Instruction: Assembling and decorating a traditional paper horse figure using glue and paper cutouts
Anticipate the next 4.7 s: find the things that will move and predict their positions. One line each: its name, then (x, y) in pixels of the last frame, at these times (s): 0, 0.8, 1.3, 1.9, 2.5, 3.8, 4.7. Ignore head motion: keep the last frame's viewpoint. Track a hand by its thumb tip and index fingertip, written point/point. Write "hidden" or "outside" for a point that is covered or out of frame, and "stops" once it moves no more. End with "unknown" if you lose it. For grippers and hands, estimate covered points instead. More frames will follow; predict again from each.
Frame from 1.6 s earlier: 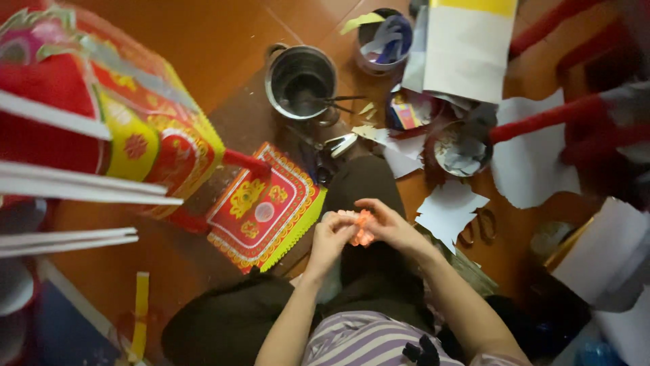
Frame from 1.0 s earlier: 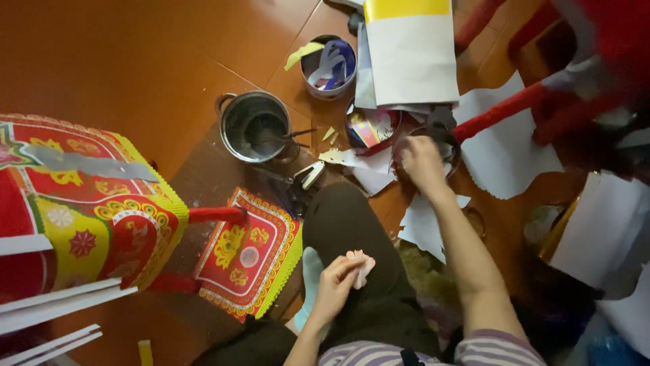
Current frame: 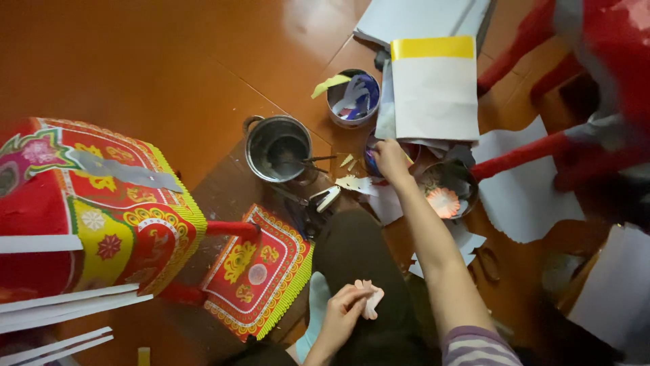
peach paper flower: (371, 299) (371, 299) (374, 302) (363, 303) (296, 335) (316, 347) (290, 358)
small purple paper flower: hidden hidden hidden (342, 215) (285, 319) hidden hidden
small purple paper flower: hidden hidden hidden hidden (282, 327) (313, 346) (313, 346)
thin dark glue stick: (317, 159) (317, 159) (317, 159) (317, 159) (317, 159) (298, 160) (284, 195)
left hand: (366, 298)/(374, 293) (365, 300)/(375, 291) (369, 303)/(379, 294) (356, 301)/(364, 296) (293, 321)/(293, 314) (311, 331)/(312, 325) (278, 363)/(286, 344)
right hand: (372, 151)/(375, 153) (371, 153)/(372, 147) (374, 155)/(375, 153) (345, 213)/(344, 209) (294, 328)/(294, 327) (304, 173)/(304, 172) (298, 212)/(293, 213)

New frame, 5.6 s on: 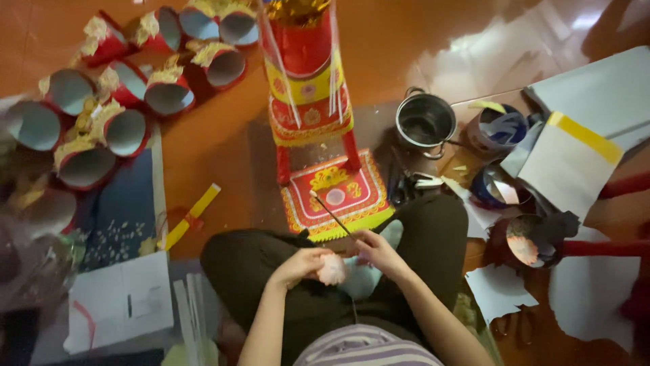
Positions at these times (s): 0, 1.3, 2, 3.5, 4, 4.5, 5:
peach paper flower: (331, 268) (298, 218) (302, 215) (315, 224) (319, 228) (327, 230) (334, 228)
small purple paper flower: hidden hidden hidden (399, 174) (386, 174) (364, 189) (343, 216)
thin dark glue stick: (335, 218) (326, 235) (322, 236) (444, 141) stops
left hand: (326, 263)/(332, 251) (286, 216)/(293, 214) (290, 213)/(297, 211) (306, 221)/(309, 221) (309, 226)/(316, 223) (317, 227)/(325, 231) (332, 230)/(348, 230)
right hand: (352, 242)/(348, 236) (362, 261)/(349, 245) (362, 262)/(345, 248) (397, 166)/(403, 160) (398, 164)/(386, 148) (362, 194)/(358, 184) (343, 223)/(346, 224)

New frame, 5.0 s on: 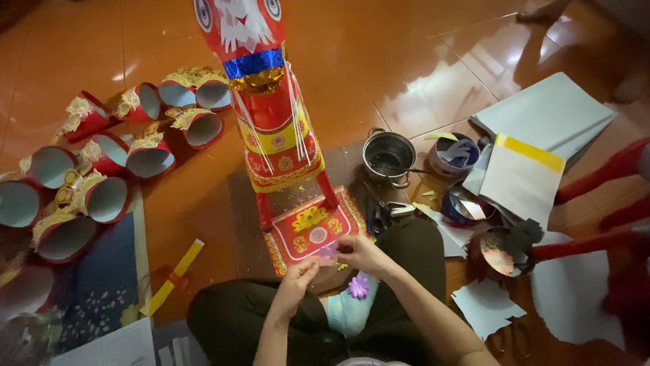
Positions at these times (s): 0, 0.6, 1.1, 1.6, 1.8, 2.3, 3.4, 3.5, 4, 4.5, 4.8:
peach paper flower: (322, 262) (324, 261) (312, 241) (324, 235) (324, 234) (323, 241) (325, 241) (322, 240) (310, 248) (308, 259) (309, 236)
small purple paper flower: (329, 250) (337, 254) (349, 224) (320, 248) (322, 243) (329, 242) (327, 243) hidden hidden hidden hidden
thin dark glue stick: (414, 171) (414, 171) (414, 171) (414, 171) (414, 171) (414, 171) (414, 171) (414, 171) (414, 171) (389, 167) (372, 172)
left hand: (320, 264)/(335, 262) (323, 265)/(337, 266) (298, 238)/(303, 238) (316, 234)/(321, 229) (315, 241)/(320, 236) (331, 244)/(333, 233) (321, 243)/(321, 238) (311, 245)/(316, 241) (306, 250)/(306, 241) (305, 263)/(305, 259) (303, 246)/(302, 248)
right hand: (330, 257)/(333, 258) (336, 260)/(338, 257) (345, 228)/(346, 222) (324, 245)/(324, 242) (326, 240)/(325, 239) (330, 248)/(327, 222) (335, 240)/(338, 238) (333, 237)/(335, 239) (366, 184)/(368, 186) (392, 186)/(391, 184) (376, 197)/(374, 187)

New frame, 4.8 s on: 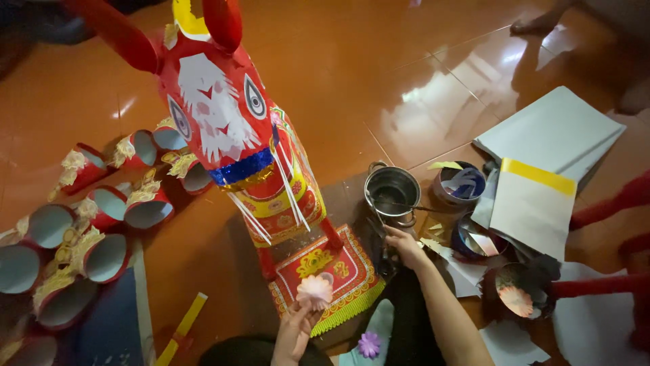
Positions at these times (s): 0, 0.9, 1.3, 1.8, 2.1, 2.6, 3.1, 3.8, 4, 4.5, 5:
peach paper flower: (315, 292) (318, 250) (321, 256) (325, 250) (337, 247) (341, 254) (313, 265) (253, 229) (229, 199) (144, 65) (167, 62)
small purple paper flower: hidden hidden hidden hidden hidden hidden hidden (255, 232) (231, 201) (140, 64) (161, 61)
thin dark glue stick: (377, 213) (360, 279) (348, 282) (359, 279) (371, 265) (404, 208) (420, 237) stops
left hand: (309, 304)/(308, 306) (307, 252)/(311, 251) (307, 257)/(316, 264) (313, 253)/(320, 239) (326, 247)/(330, 232) (328, 254)/(334, 240) (290, 271)/(306, 241) (254, 248)/(245, 248) (224, 209)/(218, 218) (148, 71)/(30, 49) (142, 60)/(76, 35)
right hand: (383, 238)/(380, 227) (401, 313)/(391, 303) (388, 312)/(379, 300) (398, 307)/(389, 296) (406, 295)/(398, 281) (398, 237)/(408, 211) (320, 264)/(320, 263) (265, 246)/(256, 193) (240, 195)/(254, 186) (127, 66)/(142, 54) (182, 55)/outside

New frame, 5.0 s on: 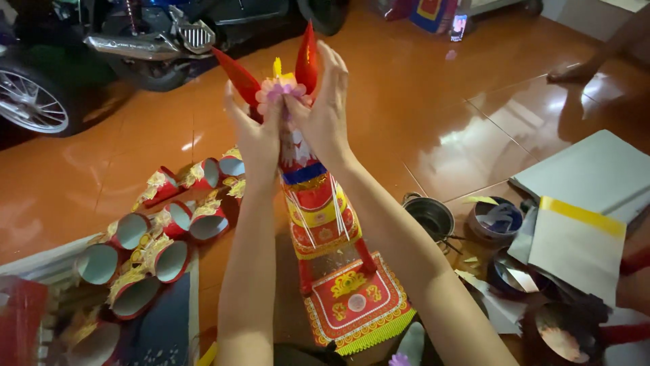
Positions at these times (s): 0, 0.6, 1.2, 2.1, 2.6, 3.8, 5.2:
decorated red paper horse: (313, 193) (313, 193) (313, 193) (313, 193) (313, 193) (313, 193) (311, 162)
peach paper flower: (281, 96) (284, 98) (281, 100) (283, 104) (283, 104) (283, 104) (279, 62)
small purple paper flower: (279, 95) (284, 100) (282, 103) (285, 104) (285, 104) (285, 104) (279, 56)
left hand: (274, 93)/(233, 80) (276, 95)/(243, 82) (265, 103)/(242, 92) (251, 146)/(234, 127) (271, 173)/(271, 145) (269, 174)/(271, 150) (301, 249)/(294, 244)
right hand: (288, 92)/(321, 47) (286, 96)/(308, 56) (289, 98)/(307, 67) (342, 145)/(334, 129) (329, 141)/(314, 122) (341, 158)/(342, 129) (343, 216)/(342, 213)

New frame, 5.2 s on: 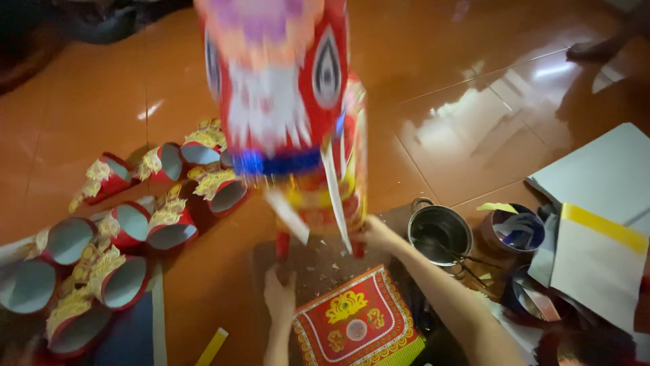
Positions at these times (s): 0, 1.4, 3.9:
decorated red paper horse: (305, 168) (340, 93) (340, 93)
left hand: (292, 277)/(283, 268) (313, 304)/(311, 303) outside
right hand: (346, 241)/(345, 235) (317, 219)/(322, 212) unknown

